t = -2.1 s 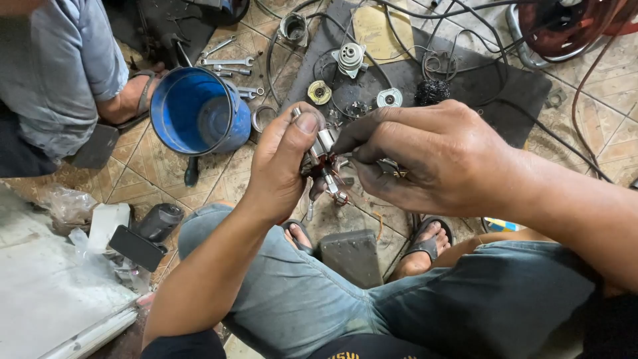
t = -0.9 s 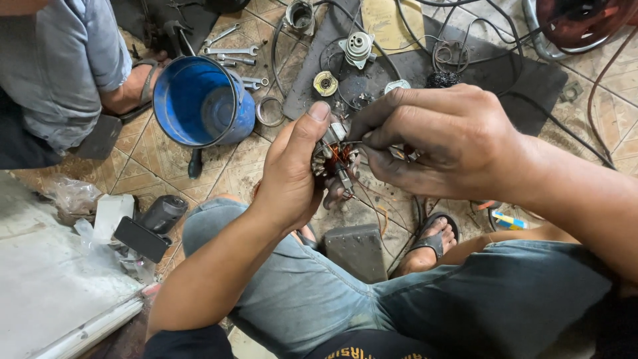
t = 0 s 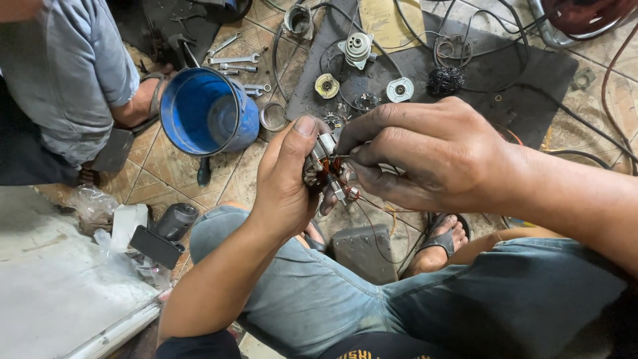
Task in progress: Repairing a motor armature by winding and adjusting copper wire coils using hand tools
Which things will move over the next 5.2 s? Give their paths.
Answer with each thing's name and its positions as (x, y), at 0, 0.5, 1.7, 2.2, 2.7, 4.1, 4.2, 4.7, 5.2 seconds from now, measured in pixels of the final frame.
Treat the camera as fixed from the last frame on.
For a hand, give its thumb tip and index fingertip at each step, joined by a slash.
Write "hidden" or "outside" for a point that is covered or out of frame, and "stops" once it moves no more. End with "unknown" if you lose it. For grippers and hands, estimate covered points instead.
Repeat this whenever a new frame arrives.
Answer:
motor armature with copper windings: (327, 162) (319, 164) (332, 164) (337, 164) (343, 168) (346, 180) (340, 173) (343, 166) (350, 165)
left hand: (302, 123)/(329, 135) (291, 122)/(327, 131) (308, 120)/(342, 137) (315, 119)/(349, 137) (326, 124)/(350, 145) (320, 146)/(348, 148) (308, 134)/(342, 141) (313, 132)/(340, 137) (327, 136)/(346, 141)
right hand: (356, 169)/(372, 162) (357, 169)/(375, 163) (364, 170)/(366, 157) (377, 164)/(369, 157) (394, 157)/(378, 154) (387, 146)/(415, 147) (387, 138)/(420, 121) (383, 176)/(381, 165) (385, 163)/(386, 151)

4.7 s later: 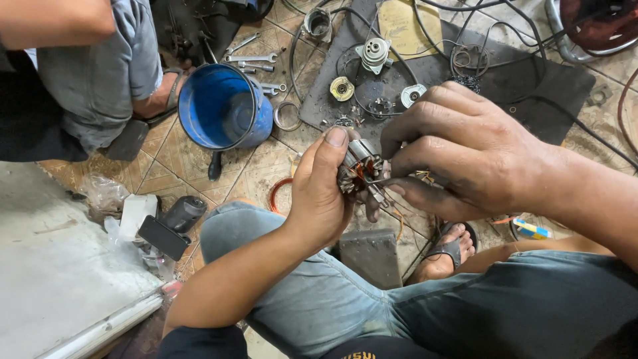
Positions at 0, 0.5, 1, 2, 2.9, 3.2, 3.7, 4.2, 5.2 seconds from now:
motor armature with copper windings: (360, 168) (367, 166) (369, 167) (369, 166) (368, 163) (368, 164) (356, 172) (343, 170) (388, 194)
left hand: (332, 133)/(358, 138) (347, 137)/(364, 143) (348, 135)/(363, 141) (352, 138)/(363, 145) (353, 139)/(358, 148) (350, 140)/(357, 147) (334, 141)/(358, 140) (321, 138)/(344, 141) (386, 161)/(394, 183)
right hand: (400, 178)/(400, 167) (403, 166)/(405, 154) (406, 163)/(408, 156) (407, 167)/(410, 157) (406, 161)/(409, 149) (403, 162)/(401, 151) (392, 169)/(392, 156) (438, 102)/(441, 83) (422, 172)/(415, 170)

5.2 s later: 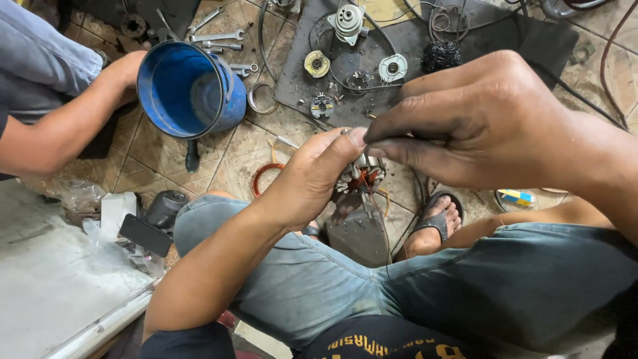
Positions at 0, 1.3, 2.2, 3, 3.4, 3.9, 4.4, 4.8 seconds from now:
motor armature with copper windings: (361, 172) (353, 169) (357, 152) (366, 159) (367, 157) (333, 122) (342, 103) (369, 15)
left hand: (355, 136)/(367, 159) (348, 138)/(358, 153) (335, 111)/(372, 144) (350, 120)/(379, 140) (351, 120)/(378, 134) (329, 93)/(324, 119) (341, 73)/(328, 98) outside
right hand: (390, 146)/(382, 144) (371, 141)/(364, 135) (383, 119)/(384, 117) (388, 126)/(381, 117) (399, 134)/(400, 127) unknown

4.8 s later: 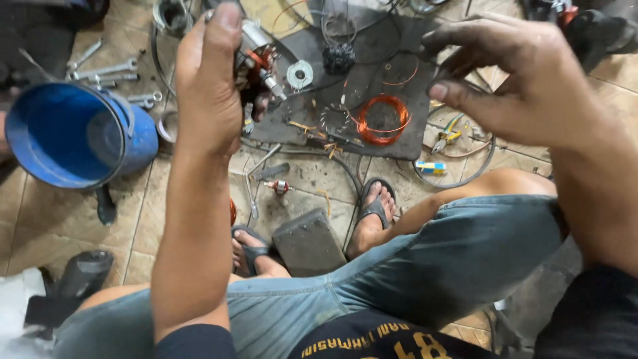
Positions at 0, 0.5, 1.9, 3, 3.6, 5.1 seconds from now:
motor armature with copper windings: (255, 58) (281, 63) (316, 68) (306, 77) (297, 64) (323, 75)
left hand: (225, 18)/(246, 29) (269, 26)/(267, 49) (288, 19)/(319, 61) (270, 24)/(324, 70) (251, 21)/(315, 46) (267, 30)/(317, 41)
right hand: (440, 95)/(434, 43) (360, 81)/outside (352, 61)/(344, 17) (366, 36)/outside (377, 23)/outside (378, 21)/outside

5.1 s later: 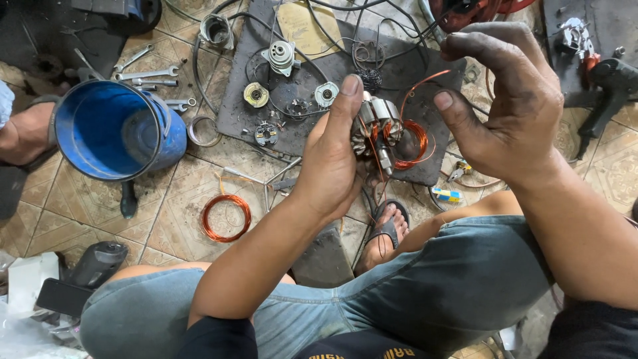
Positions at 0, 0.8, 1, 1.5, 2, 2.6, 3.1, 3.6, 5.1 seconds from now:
motor armature with copper windings: (376, 127) (373, 155) (372, 150) (367, 143) (368, 144) (374, 150) (374, 152) (369, 155) (361, 154)
left hand: (342, 91)/(367, 93) (405, 218)/(385, 135) (405, 207)/(380, 128) (405, 184)/(373, 122) (404, 182)/(374, 122) (411, 187)/(376, 129) (412, 192)/(376, 133) (406, 192)/(372, 127) (395, 209)/(355, 130)
right hand: (438, 91)/(452, 40) (420, 167)/(415, 152) (419, 174)/(420, 160) (405, 173)/(410, 163) (413, 176)/(414, 164) (418, 181)/(394, 168) (423, 174)/(412, 146) (426, 175)/(417, 142) (461, 178)/(436, 126)

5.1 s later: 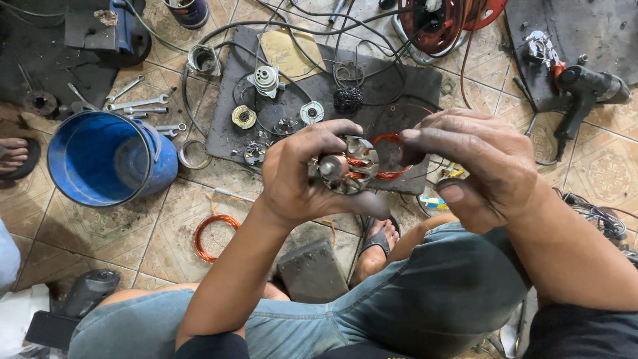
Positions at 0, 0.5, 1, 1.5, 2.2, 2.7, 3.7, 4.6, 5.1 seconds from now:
motor armature with copper windings: (348, 166) (310, 137) (317, 130) (325, 126) (301, 139) (305, 155) (266, 178) (266, 178) hidden
white insulation paper sheet: hidden hidden hidden hidden hidden hidden outside (121, 261) (147, 180)
left hand: (380, 217)/(335, 144) (253, 130)/(305, 109) (254, 103)/(320, 108) (274, 98)/(323, 104) (314, 150)/(304, 143) (310, 164)/(301, 154) outside (34, 334)/(26, 302) (90, 186)/(80, 191)
right hand: (437, 185)/(412, 137) (467, 173)/(430, 111) (470, 160)/(443, 90) (478, 145)/(451, 73) (417, 122)/(399, 76) (383, 121)/(367, 100) (359, 163)/(333, 111) (188, 254)/(151, 219) (191, 135)/(173, 108)

